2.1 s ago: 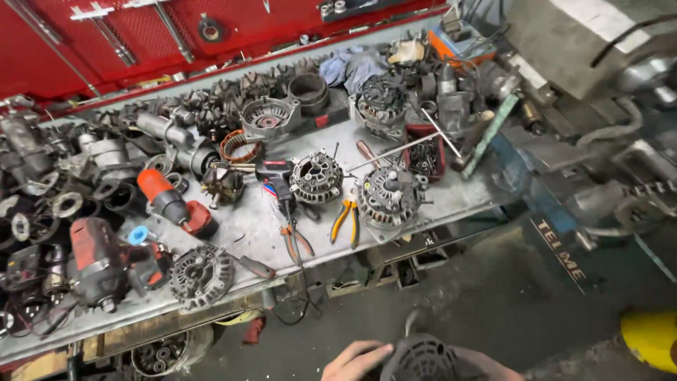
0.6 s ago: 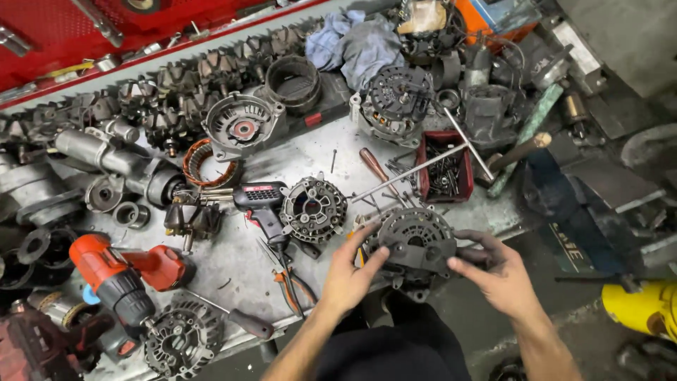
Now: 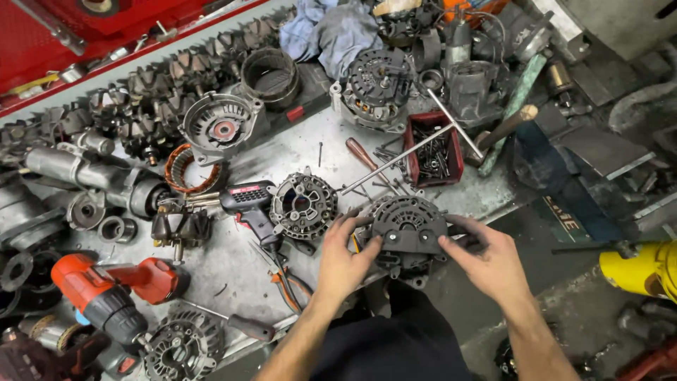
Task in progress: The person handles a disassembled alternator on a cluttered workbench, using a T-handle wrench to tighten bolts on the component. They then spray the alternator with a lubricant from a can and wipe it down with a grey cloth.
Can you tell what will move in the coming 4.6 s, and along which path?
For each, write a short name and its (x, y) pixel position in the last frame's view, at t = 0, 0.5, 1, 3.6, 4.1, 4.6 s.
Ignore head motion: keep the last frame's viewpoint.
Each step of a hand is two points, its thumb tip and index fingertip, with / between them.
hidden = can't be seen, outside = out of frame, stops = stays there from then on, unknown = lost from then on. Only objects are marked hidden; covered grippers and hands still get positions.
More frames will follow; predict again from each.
black plastic alternator cover: (409, 228) (411, 230) (413, 241) hidden hidden hidden
silver alternator body: (405, 246) (405, 246) (406, 232) hidden hidden hidden
left hand: (378, 240)/(369, 219) (381, 226)/(370, 225) (388, 232)/(367, 203) unknown
right hand: (444, 240)/(449, 219) (441, 239)/(450, 221) (444, 245)/(436, 219) outside outside unknown

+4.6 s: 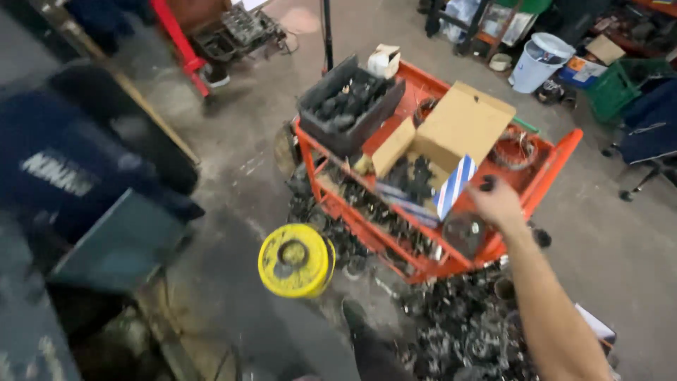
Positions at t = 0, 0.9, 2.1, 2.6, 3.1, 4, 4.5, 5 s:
blue and white striped cardboard box: (425, 175) (468, 241) (453, 230) (453, 230) (453, 230) hidden hidden hidden
right hand: (462, 193)/(476, 185) (527, 221)/(521, 221) (466, 243)/(469, 232) (443, 228)/(448, 224) (445, 216)/(442, 207) outside unknown

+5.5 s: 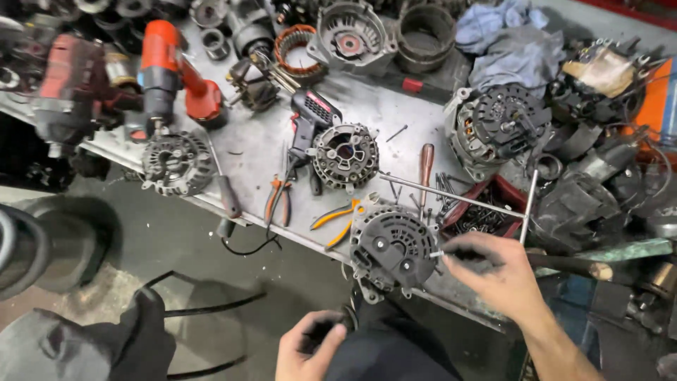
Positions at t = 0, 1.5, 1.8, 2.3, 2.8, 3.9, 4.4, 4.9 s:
small silver screw: (436, 254) (420, 223) (421, 224) (420, 225) (419, 226) (419, 227) (418, 226) (424, 224)
left hand: (344, 332)/(344, 321) (303, 241)/(305, 236) (307, 247)/(309, 243) (310, 248)/(310, 244) (309, 246)/(310, 241) (312, 249)/(315, 243) (313, 249)/(316, 240) (348, 257)/(354, 232)
right hand: (447, 265)/(447, 251) (422, 245)/(425, 230) (421, 235)/(430, 224) (417, 241)/(424, 224) (418, 247)/(423, 229) (420, 247)/(426, 231) (420, 241)/(428, 228) (423, 237)/(432, 227)

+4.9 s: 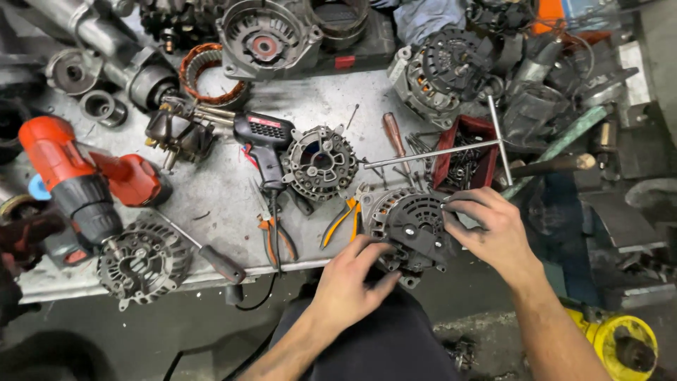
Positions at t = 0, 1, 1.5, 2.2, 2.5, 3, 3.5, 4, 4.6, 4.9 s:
black plastic alternator cover: (420, 231) (438, 228) (435, 230) (435, 232) (427, 231) stops
silver alternator body: (407, 233) (425, 229) (421, 230) (422, 234) (414, 233) stops
left hand: (394, 277)/(386, 250) (416, 271)/(392, 234) (423, 262)/(395, 234) (405, 266)/(381, 242) (368, 278)/(358, 277) (366, 305)/(363, 306) (396, 281)/(393, 283) (373, 277)/(368, 281) (355, 276)/(352, 278) (351, 278)/(348, 278)
right hand: (448, 219)/(453, 206) (478, 228)/(478, 211) (472, 228)/(473, 210) (501, 217)/(507, 202) (503, 212)/(501, 192) (475, 220)/(473, 203) (472, 247)/(473, 232) (463, 236)/(465, 236) (481, 221)/(489, 210) (473, 183)/(477, 186)

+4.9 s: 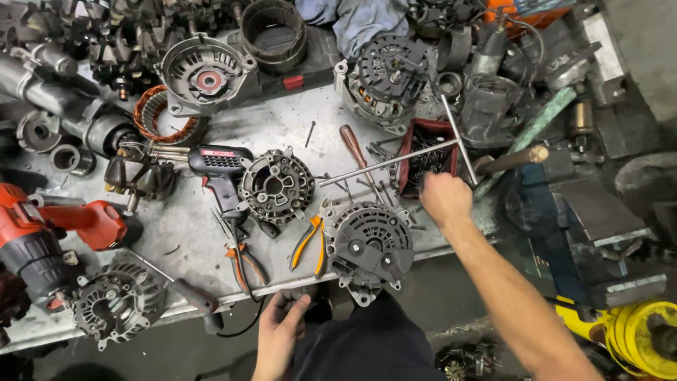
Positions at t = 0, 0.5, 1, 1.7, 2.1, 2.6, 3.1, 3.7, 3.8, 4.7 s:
left hand: (305, 300)/(304, 300) (309, 302)/(306, 306) (305, 304)/(303, 309) (283, 311)/(280, 317) (283, 307)/(281, 312) (286, 299)/(284, 303) (292, 299)/(290, 302) (297, 305)/(295, 299) (296, 308)/(293, 305) (296, 305)/(294, 309)
right hand: (426, 185)/(432, 188) (424, 182)/(426, 181) (399, 221)/(403, 196) (364, 267)/(352, 239) (348, 263)/(352, 240) (347, 280)/(343, 239) (365, 274)/(363, 223) (424, 181)/(415, 169) (425, 178)/(415, 164) (429, 175)/(427, 167)

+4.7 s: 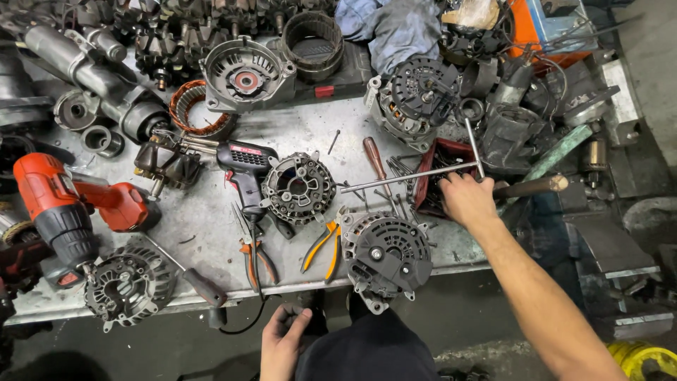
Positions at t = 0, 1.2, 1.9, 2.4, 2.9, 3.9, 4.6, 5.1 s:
left hand: (306, 312)/(303, 316) (309, 306)/(307, 307) (312, 305)/(310, 302) (310, 302)/(307, 301) (306, 308)/(305, 306) (286, 319)/(284, 319) (293, 322)/(291, 324) (306, 326)/(303, 326)
right hand: (449, 201)/(448, 192) (436, 213)/(451, 183) (443, 192)/(445, 162) (442, 182)/(439, 166) (442, 174)/(447, 168) (449, 178)/(457, 170) (426, 292)/(422, 275) (427, 289)/(428, 268)

